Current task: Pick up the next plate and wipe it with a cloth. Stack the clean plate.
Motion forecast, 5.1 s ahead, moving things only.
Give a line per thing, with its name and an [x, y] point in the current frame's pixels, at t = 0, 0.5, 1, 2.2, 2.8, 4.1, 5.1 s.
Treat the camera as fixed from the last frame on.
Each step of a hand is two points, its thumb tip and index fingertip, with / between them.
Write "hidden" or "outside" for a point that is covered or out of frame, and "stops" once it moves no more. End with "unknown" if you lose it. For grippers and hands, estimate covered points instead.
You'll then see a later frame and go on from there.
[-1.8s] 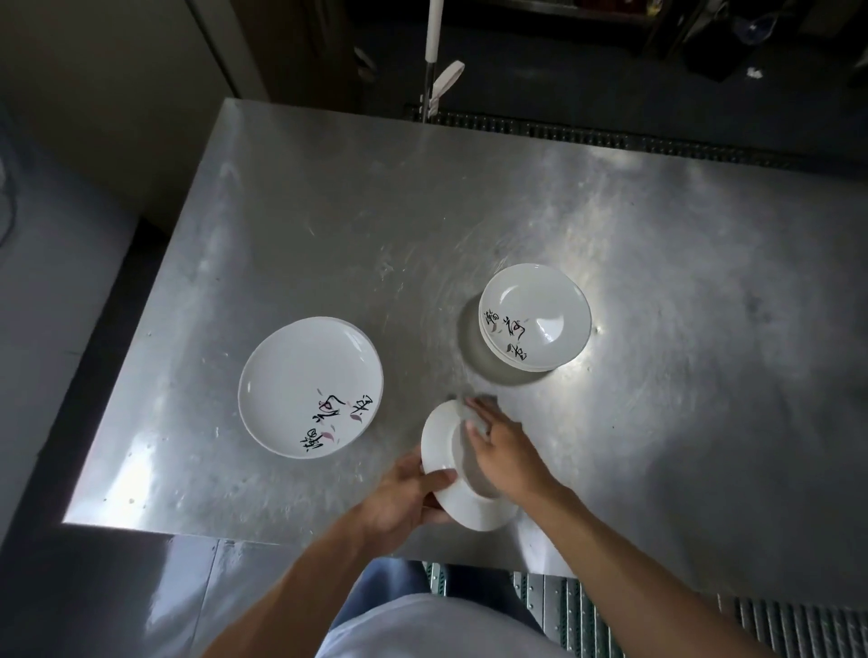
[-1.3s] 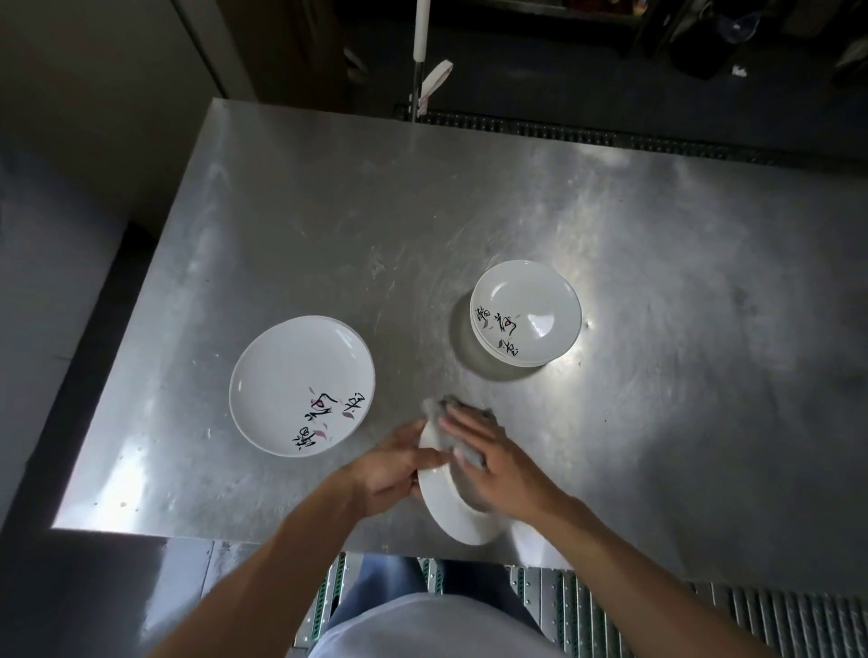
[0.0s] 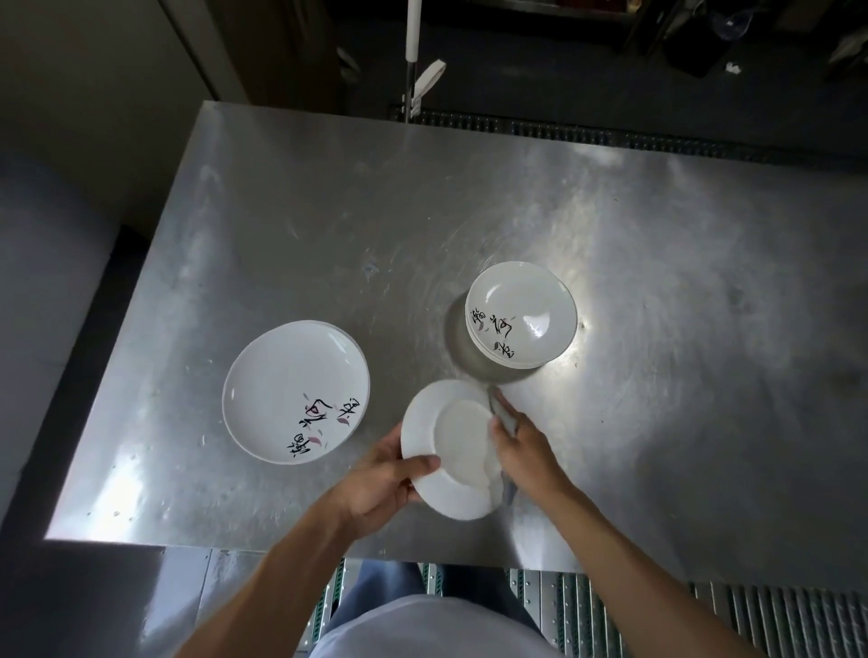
white plate with black calligraphy: [454, 449] [468, 477] [452, 419] [507, 321] [524, 316] stops
white plate with black calligraphy: [296, 392] [296, 392] [296, 392] [296, 392] [296, 392] [304, 392] [491, 426]
gray cloth: [502, 431] [455, 418] [489, 429] [543, 424] [550, 442] [380, 387] [579, 417]
left hand: [441, 465]/[443, 423] [453, 484]/[463, 446] [451, 425]/[462, 406] [464, 344]/[467, 327] [490, 327]/[489, 318] [229, 433]/[238, 417] [446, 435]/[458, 405]
right hand: [491, 414]/[487, 389] [455, 446]/[437, 411] [467, 461]/[469, 410] [542, 394]/[547, 395] [550, 419]/[548, 420] [366, 359]/[366, 366] [599, 397]/[577, 403]

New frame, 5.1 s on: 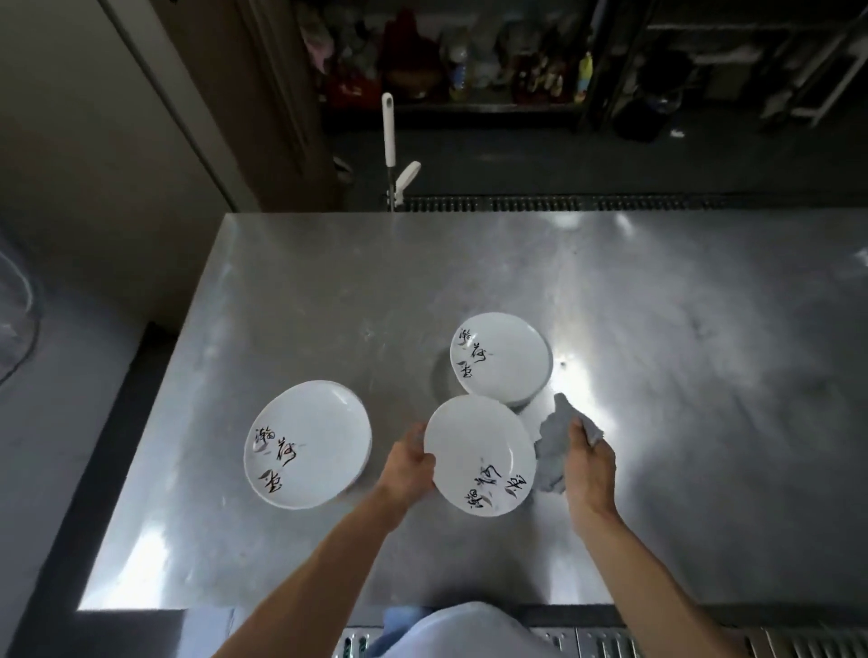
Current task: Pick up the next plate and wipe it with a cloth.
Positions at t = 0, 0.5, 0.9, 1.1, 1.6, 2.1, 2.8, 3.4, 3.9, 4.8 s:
white plate with black calligraphy: [479, 456] [477, 479] [464, 467] [464, 471] [458, 477] [460, 489] [449, 493] [462, 506] [453, 490] [450, 492]
gray cloth: [560, 442] [491, 470] [477, 485] [487, 467] [470, 487] [441, 470] [453, 461] [442, 482] [453, 464] [450, 460]
left hand: [437, 464]/[447, 439] [437, 497]/[444, 460] [436, 473]/[430, 450] [429, 481]/[433, 451] [425, 494]/[422, 453] [426, 485]/[435, 460] [426, 498]/[424, 483] [420, 513]/[432, 493] [426, 487]/[438, 469] [424, 503]/[433, 478]
right hand: [573, 421]/[558, 430] [486, 476]/[480, 450] [462, 508]/[448, 495] [470, 493]/[462, 452] [475, 510]/[443, 482] [433, 505]/[425, 470] [431, 475]/[428, 450] [426, 513]/[420, 476] [434, 481]/[428, 453] [438, 473]/[431, 451]

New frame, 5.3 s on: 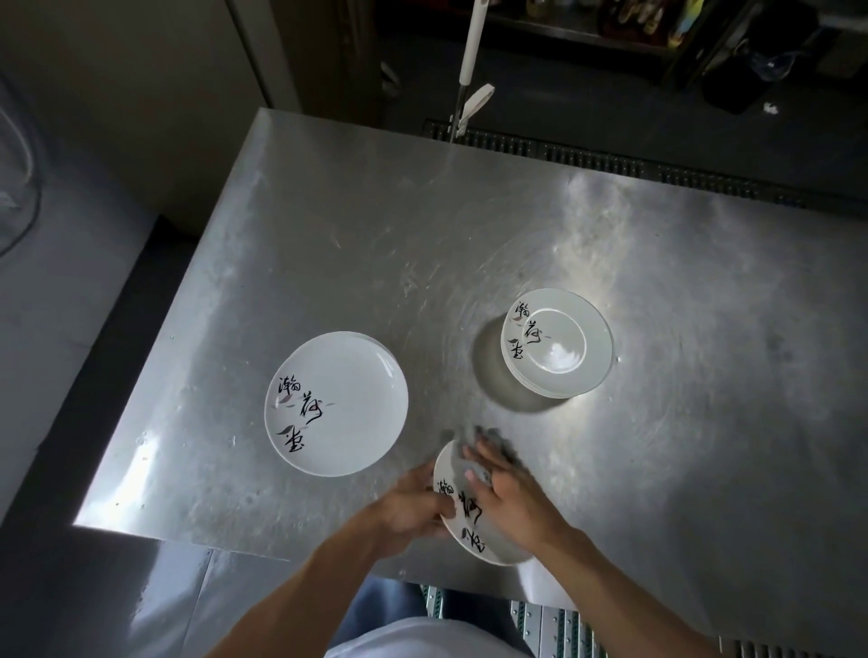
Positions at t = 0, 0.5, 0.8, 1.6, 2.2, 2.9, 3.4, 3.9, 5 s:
white plate with black calligraphy: [483, 499] [485, 494] [488, 496] [478, 486] [489, 473] [488, 486] [488, 474] [484, 474] [475, 505]
gray cloth: [484, 452] [491, 458] [481, 466] [509, 459] [495, 503] [551, 420] [495, 454] [494, 454] [462, 450]
left hand: [455, 518]/[470, 470] [451, 472]/[459, 474] [456, 508]/[470, 473] [450, 505]/[458, 456] [459, 493]/[450, 427] [479, 476]/[460, 483] [466, 464]/[468, 452] [462, 453]/[461, 440] [464, 489]/[468, 458]
right hand: [467, 471]/[457, 442] [463, 474]/[458, 443] [466, 484]/[456, 458] [478, 474]/[476, 444] [458, 546]/[454, 485] [549, 404]/[545, 394] [471, 475]/[460, 441] [477, 470]/[468, 439] [451, 471]/[441, 440]

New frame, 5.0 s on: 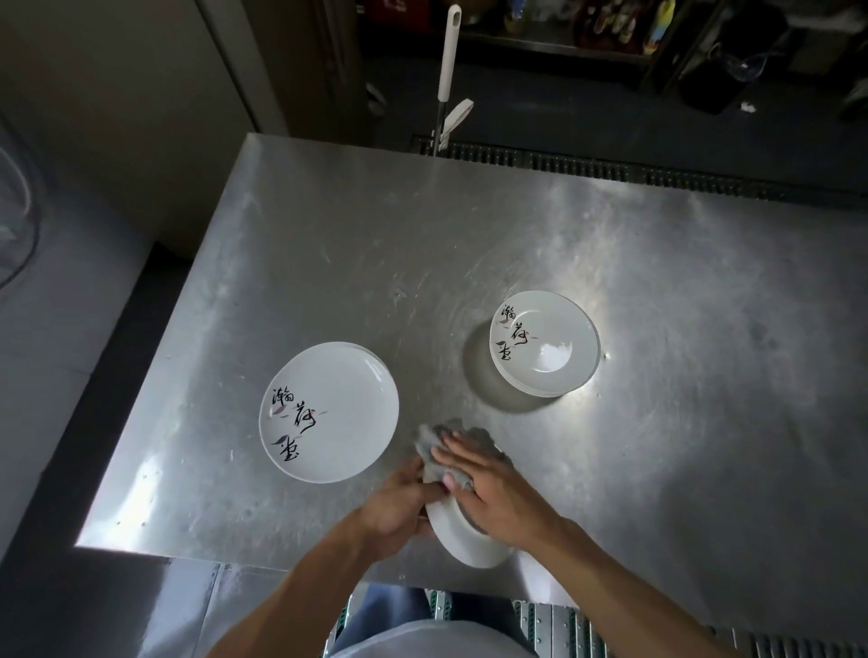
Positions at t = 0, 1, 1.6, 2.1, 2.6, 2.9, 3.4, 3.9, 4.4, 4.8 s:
white plate with black calligraphy: [469, 505] [481, 483] [478, 493] [465, 474] [474, 501] [477, 502] [470, 493] [480, 509] [468, 486] [467, 487]
gray cloth: [454, 452] [499, 433] [471, 439] [493, 437] [464, 448] [481, 450] [489, 443] [484, 453] [495, 452] [493, 465]
left hand: [456, 489]/[460, 459] [469, 484]/[464, 459] [470, 499]/[473, 472] [467, 493]/[466, 472] [469, 506]/[470, 480] [470, 507]/[477, 485] [457, 474]/[476, 476] [469, 507]/[476, 486] [459, 480]/[473, 475] [452, 466]/[460, 462]
right hand: [444, 472]/[434, 443] [494, 427]/[488, 427] [468, 457]/[457, 433] [487, 442]/[480, 425] [461, 464]/[449, 442] [472, 459]/[461, 434] [486, 445]/[478, 421] [477, 463]/[471, 432] [483, 461]/[478, 428] [494, 477]/[483, 445]

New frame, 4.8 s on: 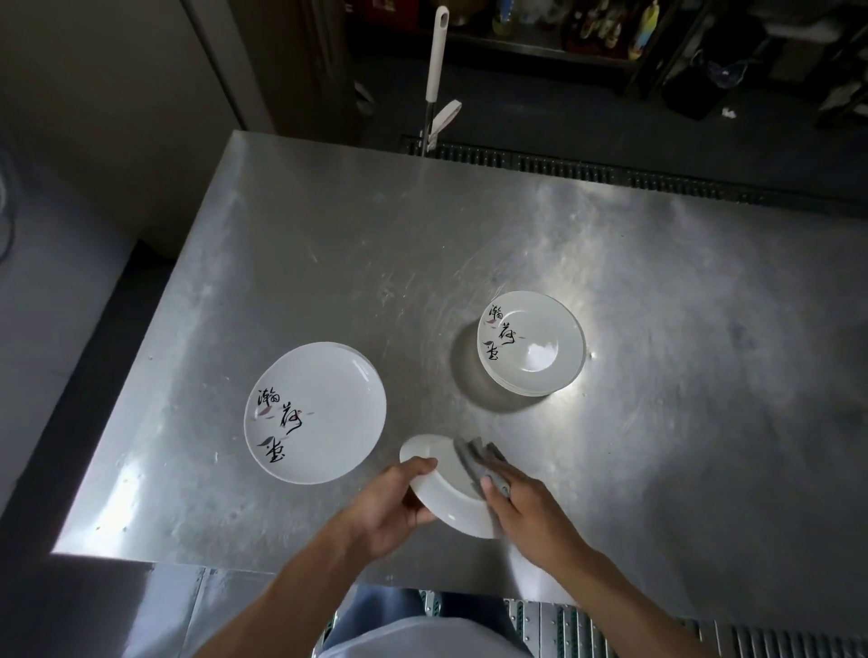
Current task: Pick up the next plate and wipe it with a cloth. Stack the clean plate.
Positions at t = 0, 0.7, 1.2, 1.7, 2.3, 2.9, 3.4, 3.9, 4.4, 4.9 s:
white plate with black calligraphy: [454, 486] [493, 436] [523, 367] [522, 339] stops
white plate with black calligraphy: [315, 412] [315, 412] [315, 412] [315, 412] [315, 412] [319, 412] [326, 410] [465, 416] [500, 477] [490, 479]
gray cloth: [480, 464] [569, 407] [593, 408] [594, 409] [540, 370] [378, 377] [381, 375] [535, 389] [510, 462] [491, 462]
left hand: [440, 465]/[447, 461] [436, 429]/[424, 434] [469, 392]/[473, 381] [487, 359]/[481, 340] [469, 365]/[469, 355] [245, 449]/[257, 422] [257, 444]/[263, 429] [405, 426]/[400, 410] [478, 491]/[496, 458] [467, 491]/[474, 454]
right hand: [481, 476]/[471, 444] [540, 401]/[540, 397] [572, 379]/[580, 376] [589, 391]/[591, 395] [534, 378]/[533, 352] [377, 389]/[358, 385] [378, 384]/[362, 380] [523, 380]/[514, 370] [486, 466]/[483, 436] [467, 481]/[459, 453]

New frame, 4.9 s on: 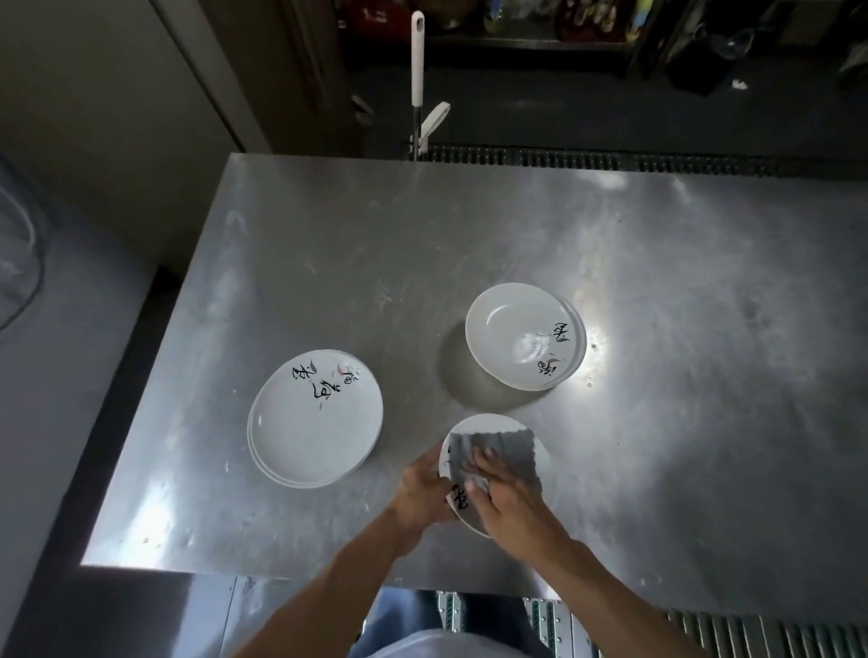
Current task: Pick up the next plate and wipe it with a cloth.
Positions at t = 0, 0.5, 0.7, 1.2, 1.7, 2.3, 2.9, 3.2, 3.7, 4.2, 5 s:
white plate with black calligraphy: [494, 476] [482, 485] [481, 488] [481, 477] [479, 509] [474, 482] [483, 502] [477, 478] [473, 496] [470, 478] [474, 496]
gray cloth: [492, 459] [486, 447] [503, 446] [517, 447] [463, 458] [484, 450] [492, 451] [511, 454] [479, 452] [495, 447] [496, 450]
left hand: [466, 489]/[473, 451] [457, 476]/[469, 454] [446, 483]/[452, 463] [444, 496]/[447, 464] [448, 489]/[452, 474] [462, 490]/[472, 480] [446, 499]/[456, 480] [449, 499]/[448, 470] [449, 502]/[457, 472] [438, 494]/[441, 466] [437, 512]/[452, 481]
right hand: [469, 479]/[461, 451] [465, 463]/[456, 438] [482, 463]/[473, 437] [485, 459]/[481, 436] [451, 482]/[436, 461] [464, 460]/[457, 451] [467, 470]/[460, 453] [481, 467]/[478, 443] [458, 473]/[448, 450] [481, 472]/[461, 442] [481, 476]/[463, 444]

